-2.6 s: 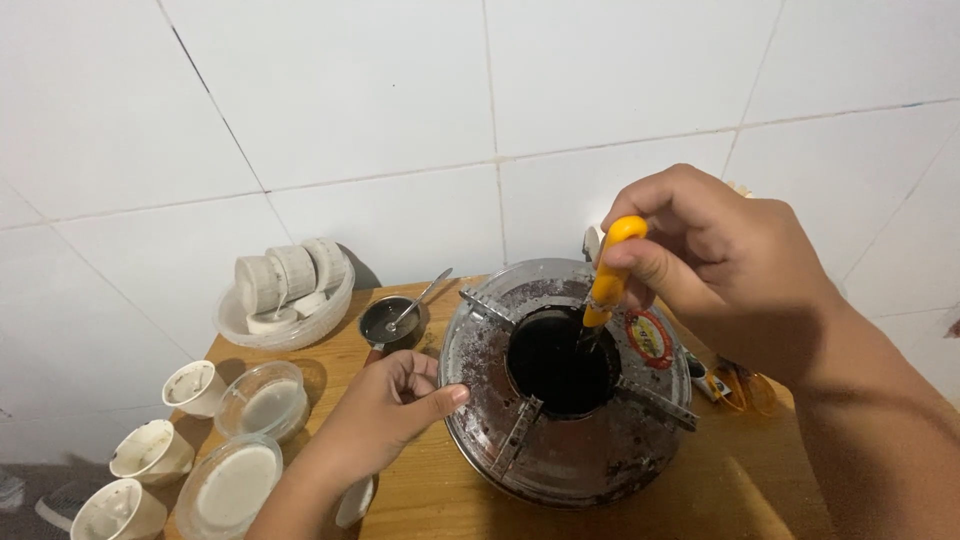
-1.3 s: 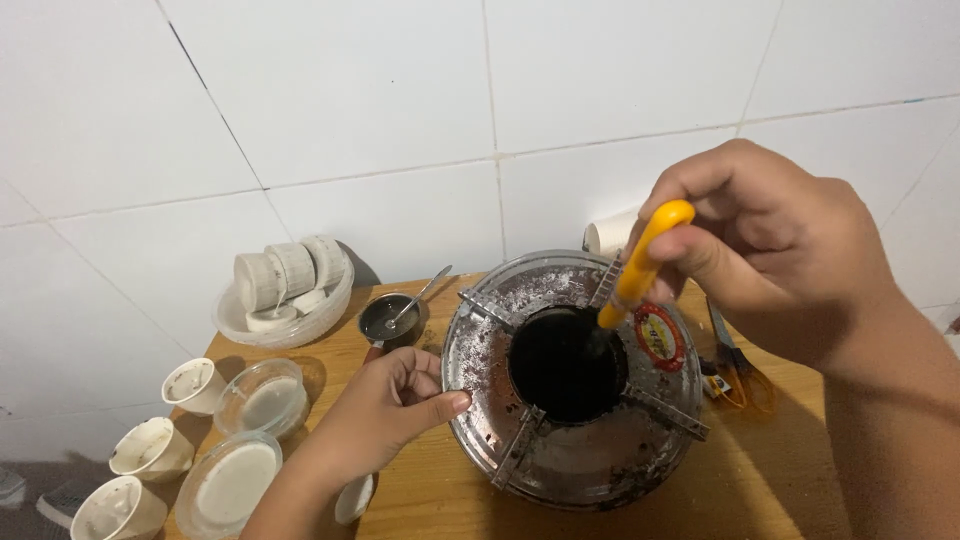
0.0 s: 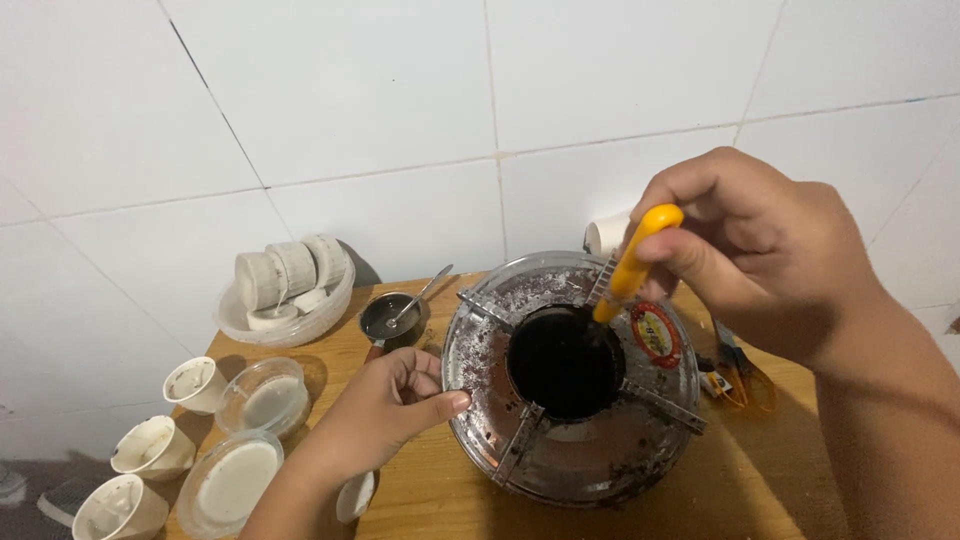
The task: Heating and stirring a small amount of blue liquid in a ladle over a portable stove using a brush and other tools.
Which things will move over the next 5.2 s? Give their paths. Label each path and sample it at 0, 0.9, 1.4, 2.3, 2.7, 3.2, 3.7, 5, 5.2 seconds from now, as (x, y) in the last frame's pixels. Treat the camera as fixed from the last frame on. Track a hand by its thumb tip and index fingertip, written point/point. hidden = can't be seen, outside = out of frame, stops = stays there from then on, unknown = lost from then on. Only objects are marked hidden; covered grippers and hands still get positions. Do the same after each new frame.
yellow-handled knife: (612, 300) (600, 298) (605, 298) (610, 288) (608, 310) (601, 289) (612, 272) (618, 265) (621, 264)
right hand: (639, 244)/(644, 237) (619, 261)/(628, 246) (618, 246)/(628, 241) (625, 227)/(643, 220) (603, 260)/(621, 244) (614, 218)/(629, 210) (641, 190)/(650, 186) (660, 176)/(661, 186) (658, 179)/(662, 183)

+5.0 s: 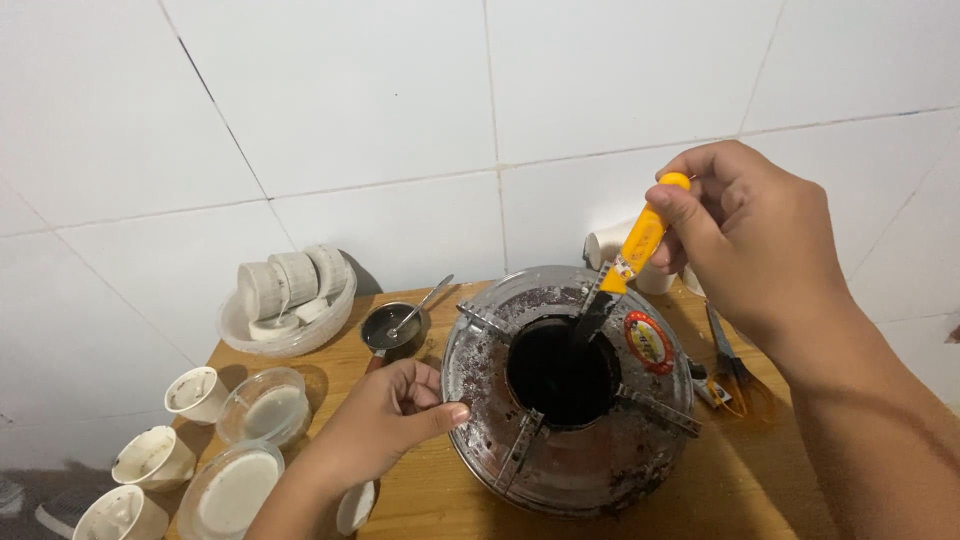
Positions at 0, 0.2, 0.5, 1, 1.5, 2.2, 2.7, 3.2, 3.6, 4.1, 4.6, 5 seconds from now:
yellow-handled knife: (617, 276) (619, 276) (619, 274) (620, 284) (628, 272) (636, 289) (619, 306) (614, 316) (592, 300) (597, 289) (623, 281) (601, 295)
left hand: (465, 409)/(437, 402) (465, 409)/(437, 402) (464, 408)/(436, 404) (463, 410)/(437, 404) (463, 409)/(436, 405) (468, 426)/(444, 404) (470, 428)/(442, 405) (466, 430)/(443, 405) (466, 428)/(430, 411) (465, 427)/(436, 410) stops
right hand: (657, 190)/(658, 199) (655, 192)/(659, 196) (652, 196)/(661, 194) (646, 194)/(664, 198) (659, 178)/(680, 193) (682, 193)/(672, 198) (634, 213)/(626, 224) (639, 203)/(638, 227) (617, 201)/(601, 267) (610, 253)/(617, 253) (647, 226)/(652, 230) (633, 268)/(621, 274)

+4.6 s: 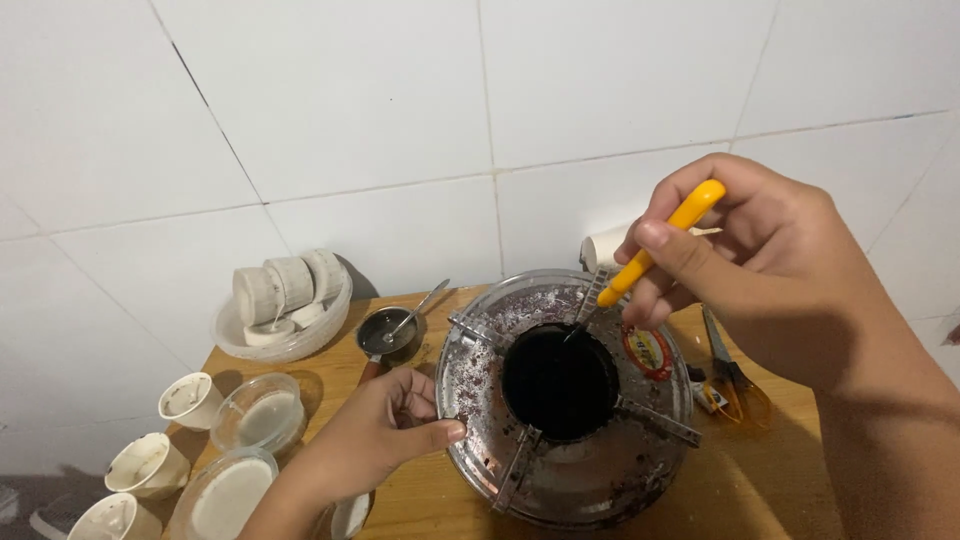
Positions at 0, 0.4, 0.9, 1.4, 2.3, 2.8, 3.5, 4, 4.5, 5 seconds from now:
yellow-handled knife: (618, 288) (596, 301) (614, 303) (641, 329) (619, 333) (625, 332) (601, 367) (615, 347) (608, 356) (597, 362)
right hand: (642, 233)/(647, 237) (628, 274)/(616, 280) (647, 273)/(630, 280) (688, 306)/(661, 332) (659, 275)/(659, 273) (655, 258)/(646, 259) (620, 316)/(612, 334) (650, 296)/(652, 320) (629, 308)/(627, 334) (610, 317)/(621, 339)

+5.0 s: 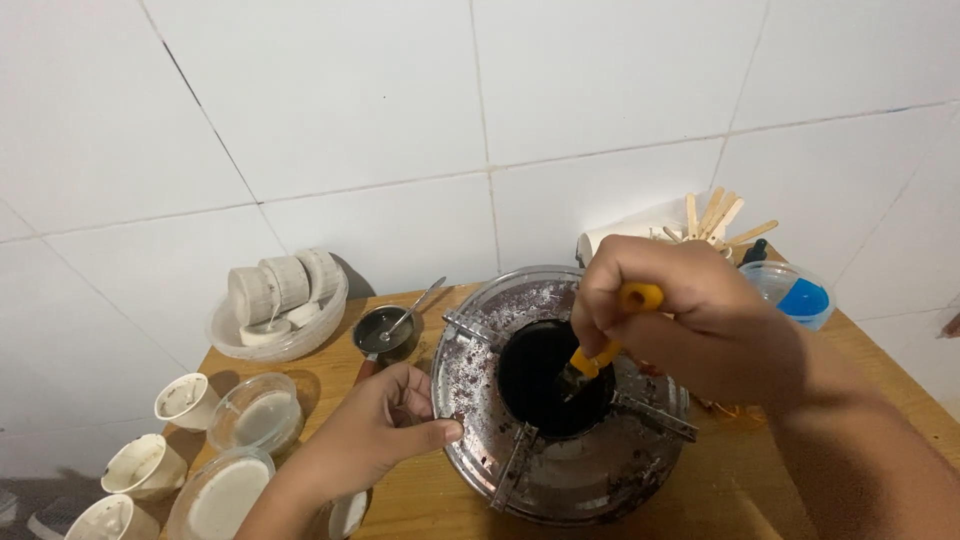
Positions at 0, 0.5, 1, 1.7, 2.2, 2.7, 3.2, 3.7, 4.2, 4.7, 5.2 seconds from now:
yellow-handled knife: (591, 357) (597, 340) (603, 331) (689, 230) (659, 244) (648, 299) (673, 295) (686, 307) (689, 299) (746, 281) (657, 355)
round metal portable stove: (559, 395) (556, 394) (551, 393) (544, 398) (541, 401) (541, 407) (536, 406) (533, 407) (533, 407) (532, 408) (518, 409)
left hand: (457, 428)/(430, 410) (457, 426)/(428, 411) (455, 421)/(423, 413) (455, 420)/(414, 424) (454, 421)/(418, 433) (513, 444)/(448, 469) (511, 451)/(465, 460) (482, 443)/(447, 464) (493, 441)/(444, 455) (479, 439)/(438, 457) (457, 440)/(421, 451)
right hand: (604, 312)/(614, 334) (620, 292)/(621, 315) (624, 280)/(629, 291) (749, 155)/(751, 138) (712, 171)/(694, 158) (699, 242)/(689, 243) (783, 255)/(749, 261) (747, 252)/(754, 251) (758, 248)/(740, 270) (886, 216)/(825, 246) (682, 377)/(677, 364)

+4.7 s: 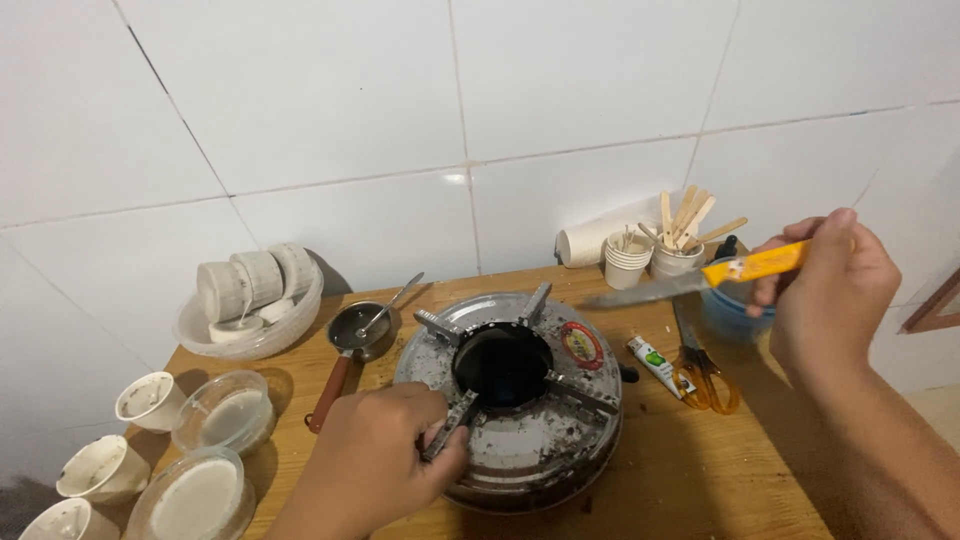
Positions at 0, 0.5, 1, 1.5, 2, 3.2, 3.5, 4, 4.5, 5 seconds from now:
yellow-handled knife: (717, 274) (647, 345) (638, 375) stops
orange-handled scissors: (694, 359) (694, 359) (694, 359) (720, 344) (758, 356) (387, 351) (432, 347) (492, 382) (518, 389) (521, 392)
white lighter with green print: (660, 368) (660, 368) (660, 368) (660, 368) (660, 368) (660, 368) (651, 357) (656, 331) (656, 346) (652, 357)
left hand: (455, 433)/(414, 452) (433, 435)/(396, 447) (436, 431)/(398, 446) (438, 409)/(421, 434) (459, 414)/(436, 449) (425, 386)/(382, 344) (425, 381)/(411, 341) (464, 408)/(458, 368) (491, 419)/(482, 368) (492, 419)/(487, 376)
right hand: (846, 210)/(790, 239) (656, 368)/(652, 357) (677, 350)/(713, 373) (713, 385)/(728, 379) (745, 394)/(772, 403) (668, 316)/(682, 332) (656, 384)/(655, 359) (688, 306)/(620, 343) (660, 294)/(657, 385) (643, 315)/(661, 388)

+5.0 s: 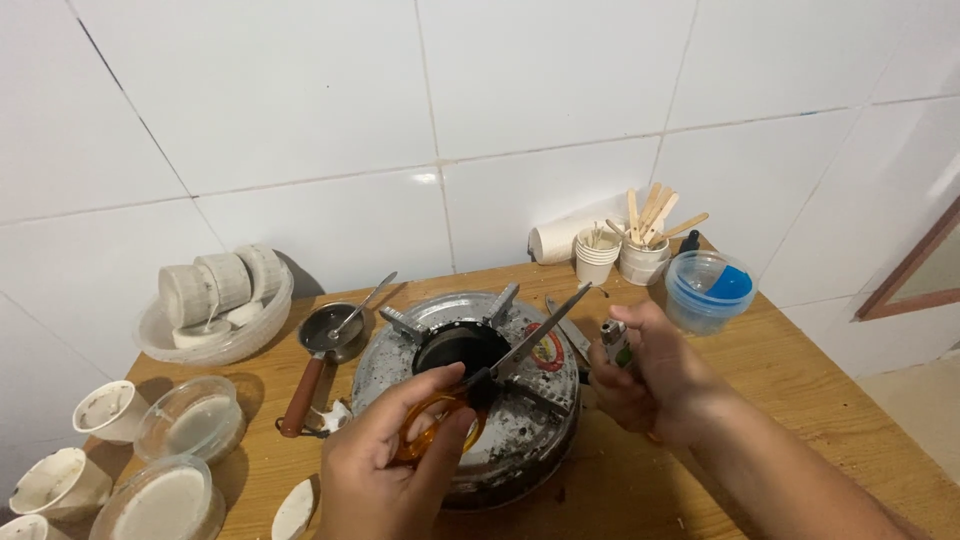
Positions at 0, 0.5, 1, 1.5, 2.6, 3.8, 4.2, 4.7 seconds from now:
orange-handled scissors: (483, 380) (482, 378) (483, 378) (470, 366) (484, 380) (474, 372) (439, 360) (364, 352)
white lighter with green print: (619, 348) (611, 354) (610, 353) (641, 317) (608, 357) (642, 320) (640, 312) (649, 308)
left hand: (464, 413)/(459, 371) (463, 408)/(454, 369) (465, 408)/(458, 369) (445, 401)/(432, 357) (462, 406)/(458, 371) (449, 400)/(443, 363) (420, 382)/(404, 343) (354, 371)/(337, 345)
right hand: (611, 308)/(629, 378) (601, 317)/(618, 383) (602, 317)/(618, 385) (661, 267)/(648, 345) (599, 317)/(618, 390) (679, 264)/(641, 338) (662, 270)/(622, 312) (665, 270)/(632, 307)

